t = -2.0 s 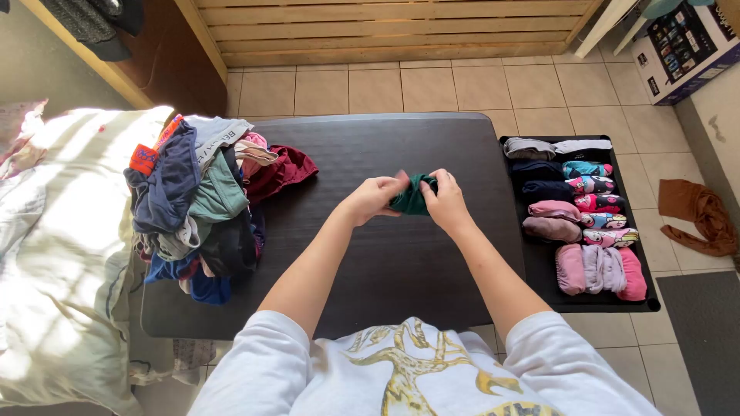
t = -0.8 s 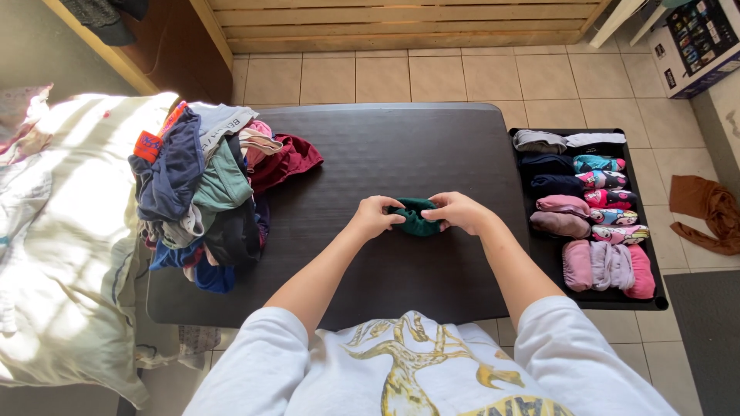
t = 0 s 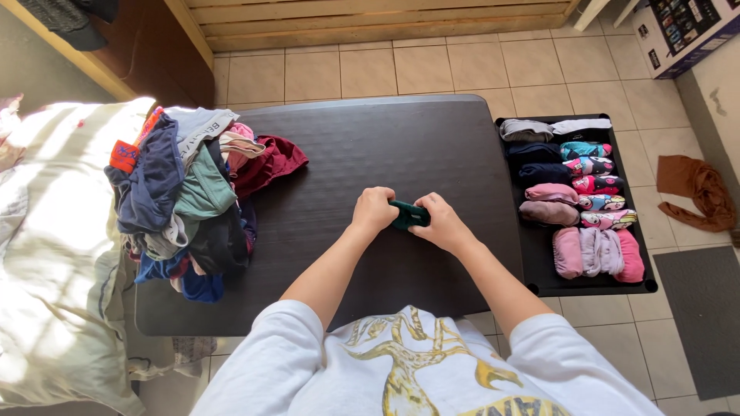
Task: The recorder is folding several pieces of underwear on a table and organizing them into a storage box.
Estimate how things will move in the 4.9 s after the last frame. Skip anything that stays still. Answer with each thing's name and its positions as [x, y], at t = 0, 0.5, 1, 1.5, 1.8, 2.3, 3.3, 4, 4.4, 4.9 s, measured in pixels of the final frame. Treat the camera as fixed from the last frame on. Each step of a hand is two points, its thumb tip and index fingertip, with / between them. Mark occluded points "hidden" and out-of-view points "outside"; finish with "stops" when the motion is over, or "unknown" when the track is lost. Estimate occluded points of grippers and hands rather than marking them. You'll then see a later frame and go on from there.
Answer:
dark green underwear: [408, 215] [406, 210] [404, 204] [405, 210] [406, 210] [411, 208] [507, 226] [550, 244] [541, 260] [541, 260]
left hand: [389, 207]/[390, 204] [390, 216]/[386, 207] [379, 208]/[392, 195] [386, 217]/[394, 207] [390, 215]/[386, 209] [417, 215]/[411, 191] [486, 230]/[499, 222] [526, 230]/[542, 219] [486, 212]/[494, 204] [310, 200]/[308, 196]
right hand: [411, 227]/[416, 209] [415, 203]/[427, 198] [422, 202]/[427, 201] [422, 205]/[421, 201] [423, 204]/[423, 203] [424, 204]/[423, 203] [495, 233]/[507, 214] [549, 262]/[563, 241] [546, 227]/[561, 213] [366, 191]/[360, 183]

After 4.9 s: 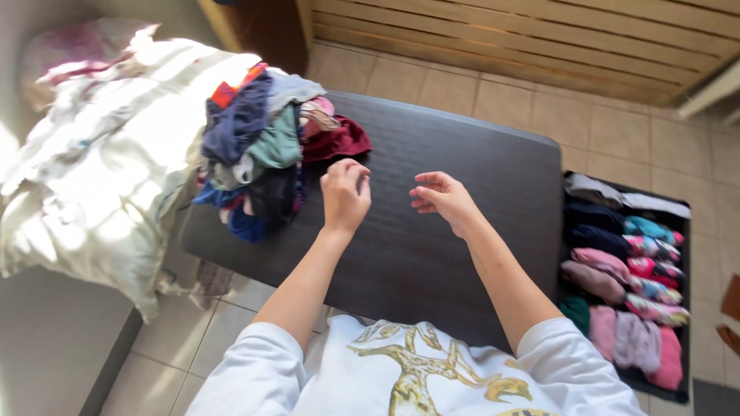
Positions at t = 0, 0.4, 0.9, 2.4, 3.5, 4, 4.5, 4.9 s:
navy briefs with orange waistband: [236, 113] [239, 108] [271, 108] [473, 195] [420, 194] [448, 174] [433, 201] [432, 210]
left hand: [367, 178]/[367, 173] [242, 150]/[212, 127] [300, 134]/[293, 141] [397, 199]/[401, 185] [449, 197]/[453, 170] [393, 120]/[386, 109] [372, 197]/[374, 195] [380, 251]/[387, 227]
right hand: [420, 187]/[416, 179] [350, 188]/[347, 182] [352, 159]/[335, 166] [520, 163]/[532, 151] [433, 190]/[456, 164] [503, 192]/[501, 176] [494, 235]/[484, 229] [478, 260]/[493, 231]

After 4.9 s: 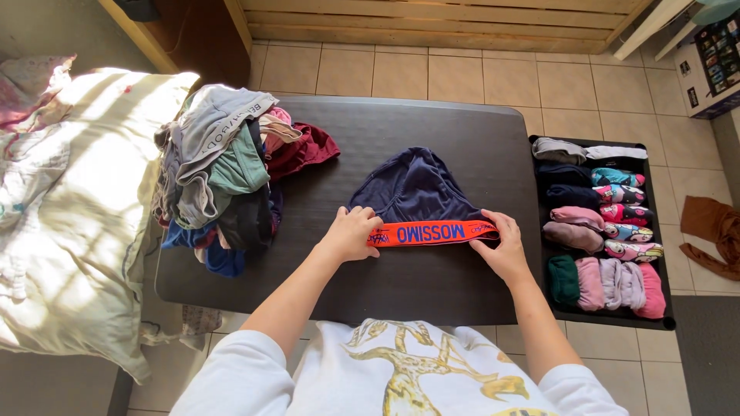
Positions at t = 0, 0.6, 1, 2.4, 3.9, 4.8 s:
left hand: [376, 255]/[378, 229] [360, 224]/[359, 224] [354, 235]/[359, 230] [349, 221]/[352, 213] [371, 213]/[369, 200] [419, 203]/[415, 198]
right hand: [474, 243]/[483, 211] [485, 238]/[487, 213] [487, 248]/[477, 235] [476, 227]/[478, 229] [415, 219]/[387, 199] [446, 209]/[438, 185]

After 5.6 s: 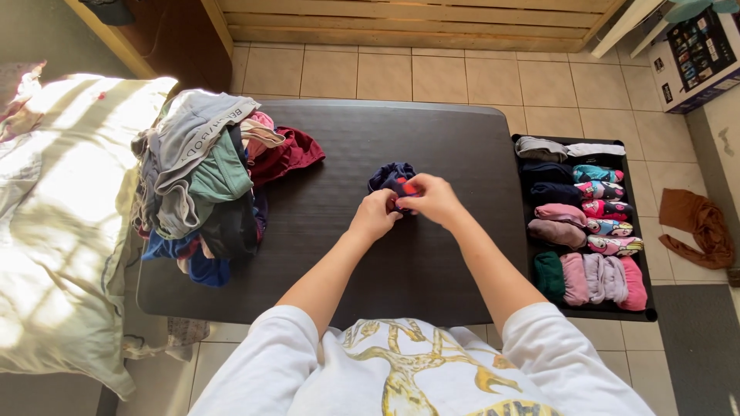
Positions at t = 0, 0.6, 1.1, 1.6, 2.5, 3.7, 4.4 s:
navy briefs with orange waistband: [395, 185] [386, 195] [397, 190] [421, 203] [427, 185] [415, 200] [428, 193]
left hand: [399, 212]/[394, 197] [376, 208]/[362, 211] [394, 187]/[394, 188] [409, 201]/[421, 199] [410, 179]/[423, 181] [412, 204]/[407, 185] [421, 209]/[418, 179]
right hand: [403, 199]/[407, 187] [395, 200]/[404, 195] [406, 183]/[399, 188] [441, 176]/[434, 177] [450, 164]/[432, 165] [424, 187]/[421, 187] [438, 198]/[440, 186]

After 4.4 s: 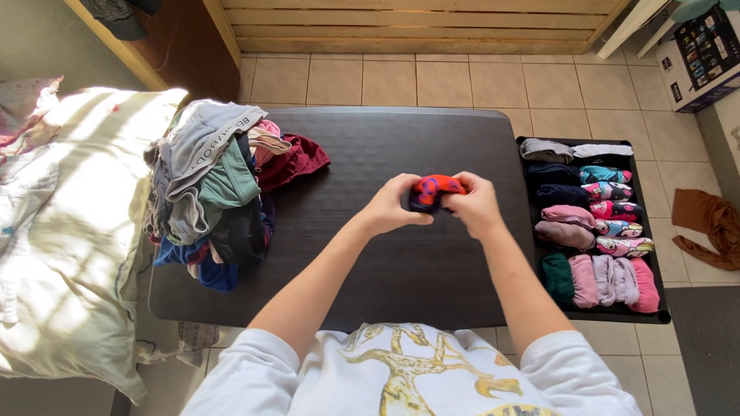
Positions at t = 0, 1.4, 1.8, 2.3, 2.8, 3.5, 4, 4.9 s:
navy briefs with orange waistband: [432, 193] [416, 191] [438, 187] [459, 193] [523, 226] [578, 264] [585, 262] [617, 281]
left hand: [426, 209]/[423, 179] [390, 185]/[405, 171] [417, 181]/[419, 181] [446, 194]/[449, 193] [532, 242]/[515, 231] [600, 273]/[605, 236] [619, 267]/[618, 244] [588, 220]/[587, 219]
right hand: [443, 198]/[445, 185] [431, 206]/[439, 193] [470, 181]/[480, 196] [479, 194]/[488, 189] [548, 237]/[560, 227] [622, 277]/[630, 259] [632, 279]/[638, 271] [645, 291]/[667, 283]

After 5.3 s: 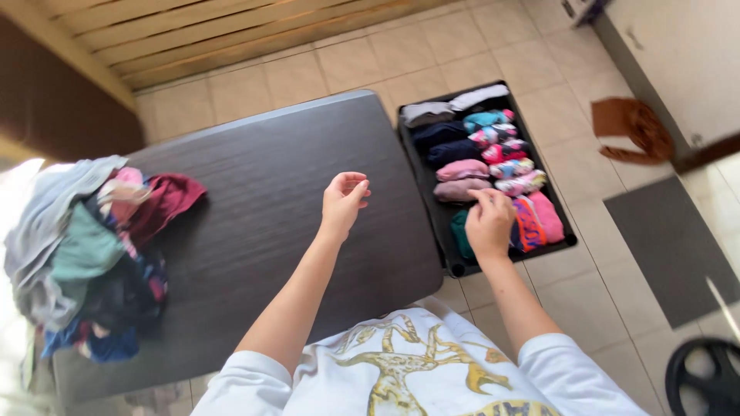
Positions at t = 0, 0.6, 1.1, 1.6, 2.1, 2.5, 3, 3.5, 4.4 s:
dark gray underwear: outside outside outside outside [210, 227] [233, 225] [252, 209] [258, 211] [209, 210]
left hand: [365, 182]/[364, 178] [100, 265]/[64, 261] [9, 268]/[22, 280] outside [197, 251]/[195, 231] [197, 239]/[196, 204] [187, 210]/[184, 206] [161, 210]/[163, 200] [150, 189]/[151, 161]
right hand: [476, 205]/[471, 193] [189, 251]/[180, 249] [143, 266]/[137, 263] [135, 260]/[130, 255] [264, 193]/[262, 198] [252, 240]/[255, 228] [314, 200]/[319, 192] [341, 164]/[344, 158] [305, 158]/[301, 151]

